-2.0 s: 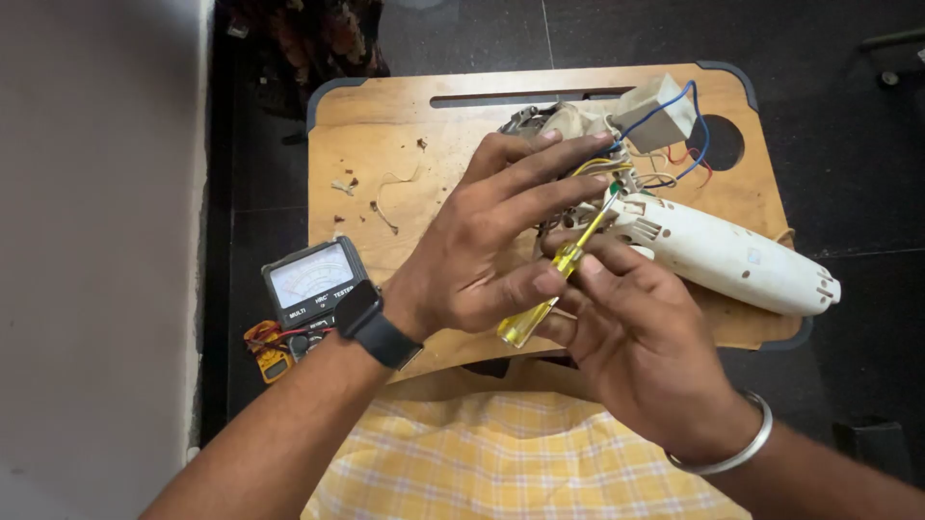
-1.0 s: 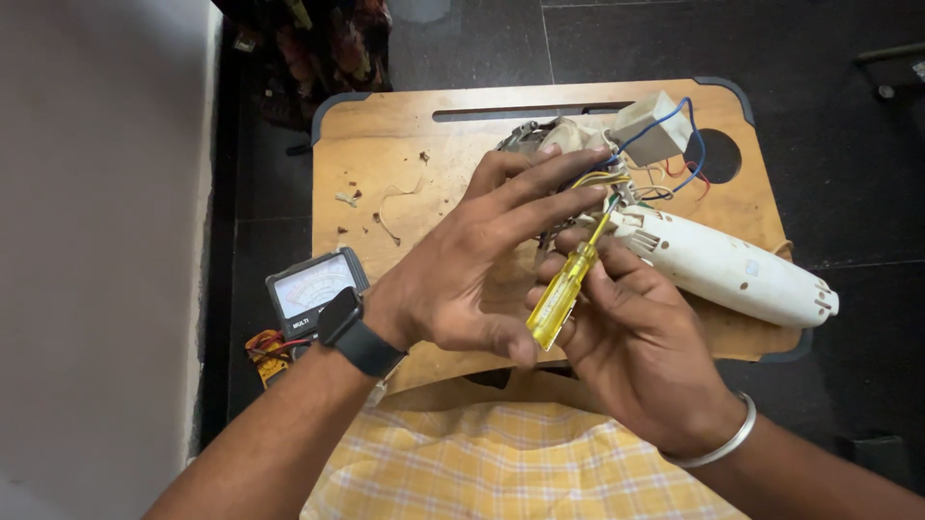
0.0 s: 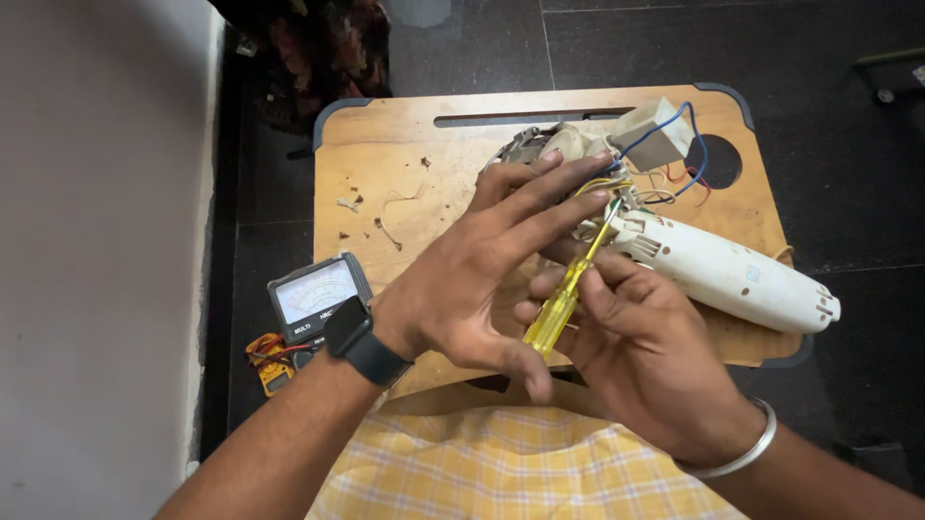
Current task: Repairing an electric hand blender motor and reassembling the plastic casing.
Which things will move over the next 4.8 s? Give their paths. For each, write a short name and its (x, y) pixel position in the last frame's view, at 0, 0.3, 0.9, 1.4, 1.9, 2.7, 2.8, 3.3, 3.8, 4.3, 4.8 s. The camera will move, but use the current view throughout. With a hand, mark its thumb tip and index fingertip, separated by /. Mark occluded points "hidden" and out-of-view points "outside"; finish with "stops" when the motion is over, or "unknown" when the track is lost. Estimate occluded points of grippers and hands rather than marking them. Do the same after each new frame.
left hand: (543, 409)/(588, 193) (554, 401)/(589, 191) (559, 398)/(599, 190) (566, 386)/(595, 191) (567, 388)/(593, 194) (571, 361)/(594, 192) (568, 382)/(593, 193) (545, 422)/(601, 189) (555, 408)/(604, 186) (565, 396)/(605, 188) (569, 383)/(594, 191)
right hand: (596, 269)/(544, 250) (614, 260)/(562, 242) (611, 258)/(563, 256) (605, 264)/(563, 258) (600, 266)/(554, 266) (577, 281)/(540, 275) (582, 274)/(541, 269) (604, 268)/(556, 266) (622, 254)/(565, 259) (607, 267)/(570, 265) (599, 274)/(561, 278)

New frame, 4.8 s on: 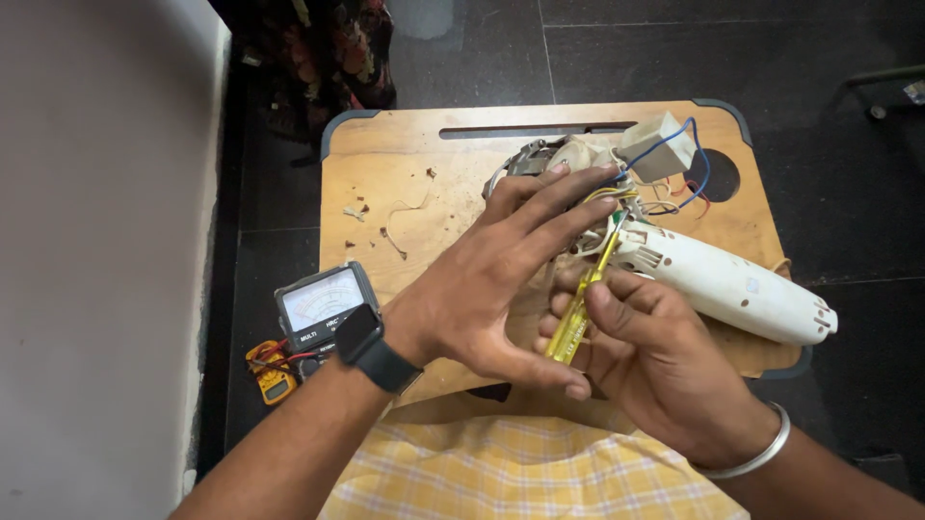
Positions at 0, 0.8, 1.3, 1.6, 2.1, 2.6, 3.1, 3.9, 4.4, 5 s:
left hand: (574, 390)/(599, 203) (574, 388)/(595, 200) (577, 396)/(597, 202) (570, 403)/(597, 203) (570, 390)/(595, 203) (571, 386)/(597, 203) (576, 374)/(598, 202) (576, 379)/(597, 199) (586, 383)/(602, 199) (579, 345)/(596, 216)
right hand: (603, 283)/(565, 287) (609, 290)/(570, 273) (608, 284)/(570, 267) (613, 275)/(579, 276) (630, 269)/(577, 274) (623, 271)/(576, 264) (615, 274)/(563, 277) (616, 276)/(565, 273) (621, 279)/(569, 262) (543, 366)/(561, 348)

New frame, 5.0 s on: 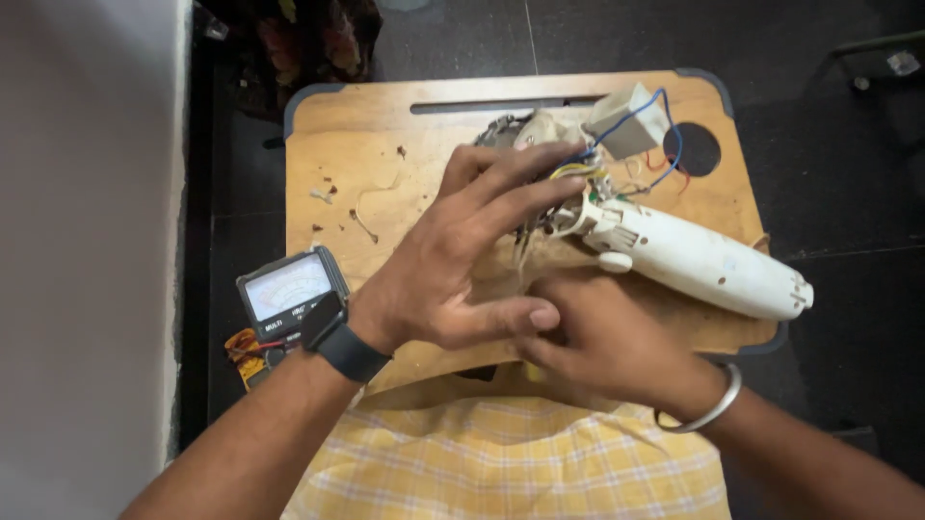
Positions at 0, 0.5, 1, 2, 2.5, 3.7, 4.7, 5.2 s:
electric motor with wiring and attached white plastic casing: (608, 215) (596, 218) (582, 226) (601, 220) (613, 228) (600, 216) (575, 197) (512, 212)
left hand: (553, 322)/(570, 189) (495, 288)/(557, 189) (509, 254)/(546, 160) (508, 226)/(545, 123) (580, 267)/(571, 146) (509, 200)/(506, 113) (495, 198)/(451, 127) (496, 194)/(438, 138)
right hand: (523, 346)/(541, 327) (562, 336)/(562, 313) (556, 358)/(566, 309) (647, 184)/(627, 184) (654, 169)/(623, 157) (614, 168)/(619, 174) (634, 187)/(625, 183) (645, 87)/(639, 81)

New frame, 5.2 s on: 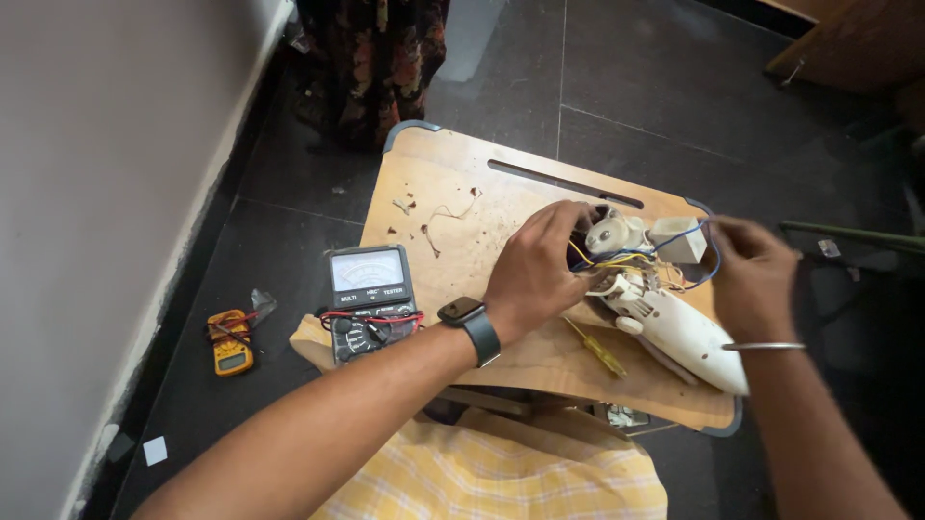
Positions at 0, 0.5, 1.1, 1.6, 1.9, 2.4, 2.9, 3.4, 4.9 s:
electric motor with wiring and attached white plastic casing: (624, 282) (617, 289) (629, 292) (624, 291) (623, 290) (621, 292) (619, 296) (621, 281) (868, 146)
left hand: (615, 266)/(589, 217) (615, 267)/(572, 202) (622, 272)/(573, 228) (621, 268)/(579, 222) (620, 270)/(584, 221) (622, 270)/(579, 224) (618, 281)/(584, 216) (552, 286)/(551, 198) (790, 214)/(789, 66)
right hand: (707, 230)/(702, 223) (608, 217)/(605, 208) (605, 229)/(604, 218) (598, 229)/(591, 209) (597, 237)/(587, 219) (610, 237)/(595, 224) (600, 244)/(600, 224) (623, 225)/(620, 198) (889, 188)/outside

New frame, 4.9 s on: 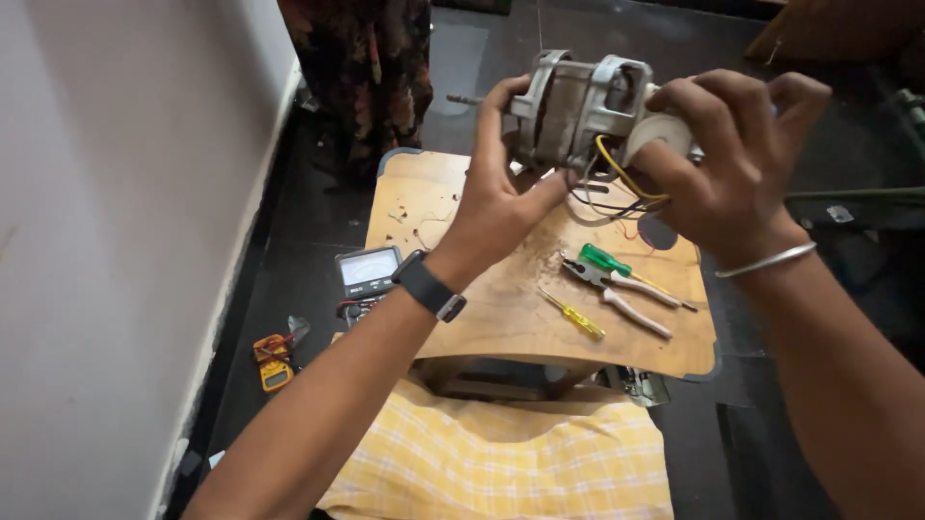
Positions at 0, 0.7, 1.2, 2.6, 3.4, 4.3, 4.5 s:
electric motor with wiring and attached white plastic casing: (596, 120) (597, 177) (606, 200) (550, 214) (540, 216) (534, 222) (530, 225)
green-handled long screwdriver: (630, 274) (630, 274) (630, 274) (630, 274) (727, 293) (539, 375) (542, 376)
left hand: (573, 178)/(531, 80) (585, 200)/(559, 153) (630, 233)/(619, 145) (551, 261)/(547, 206) (529, 273)/(534, 221) (514, 282)/(554, 231) (515, 272)/(556, 239)
right hand: (620, 145)/(652, 154) (615, 212)/(622, 223) (588, 247)/(589, 247) (616, 262)/(620, 250) (699, 276)/(739, 273) (537, 397)/(529, 410) (548, 392)/(542, 409)

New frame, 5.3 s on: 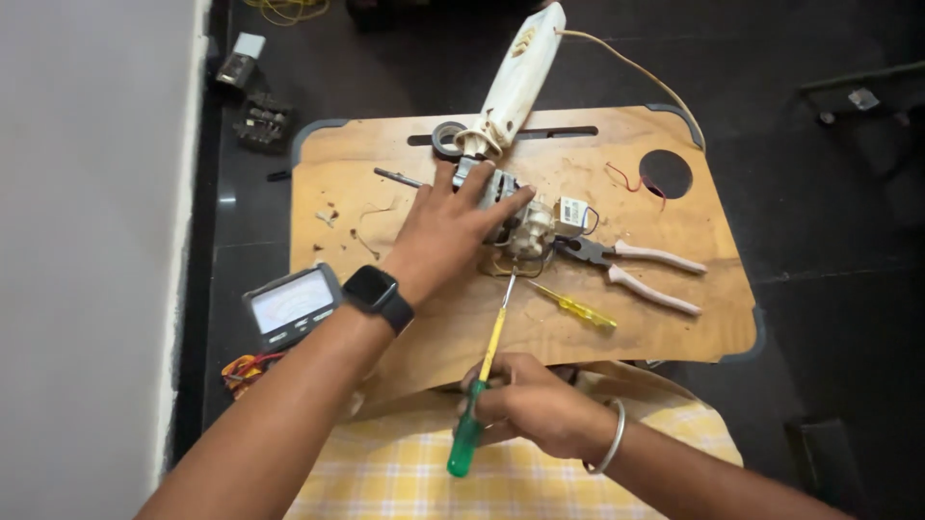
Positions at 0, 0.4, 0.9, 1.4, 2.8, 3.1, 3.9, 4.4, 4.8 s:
electric motor with wiring and attached white plastic casing: (496, 173) (490, 174) (490, 174) (471, 162) (481, 172) stops
green-handled long screwdriver: (484, 373) (483, 360) (552, 250) (550, 160) (562, 175) (567, 183) (537, 217) (530, 248) (525, 311)
left hand: (468, 224)/(528, 188) (481, 243)/(528, 191) (498, 254)/(512, 173) (519, 226)/(507, 187) (490, 217)/(493, 193) (489, 229)/(494, 198) (515, 253)/(503, 200) (465, 223)/(502, 179) (470, 216)/(495, 172)
right hand: (477, 405)/(464, 386) (472, 392)/(463, 376) (520, 294)/(519, 283) (526, 171)/(522, 169) (600, 177)/(587, 167) (590, 189)/(588, 167) (539, 229)/(525, 208) (536, 244)/(517, 232) (526, 273)/(527, 256)

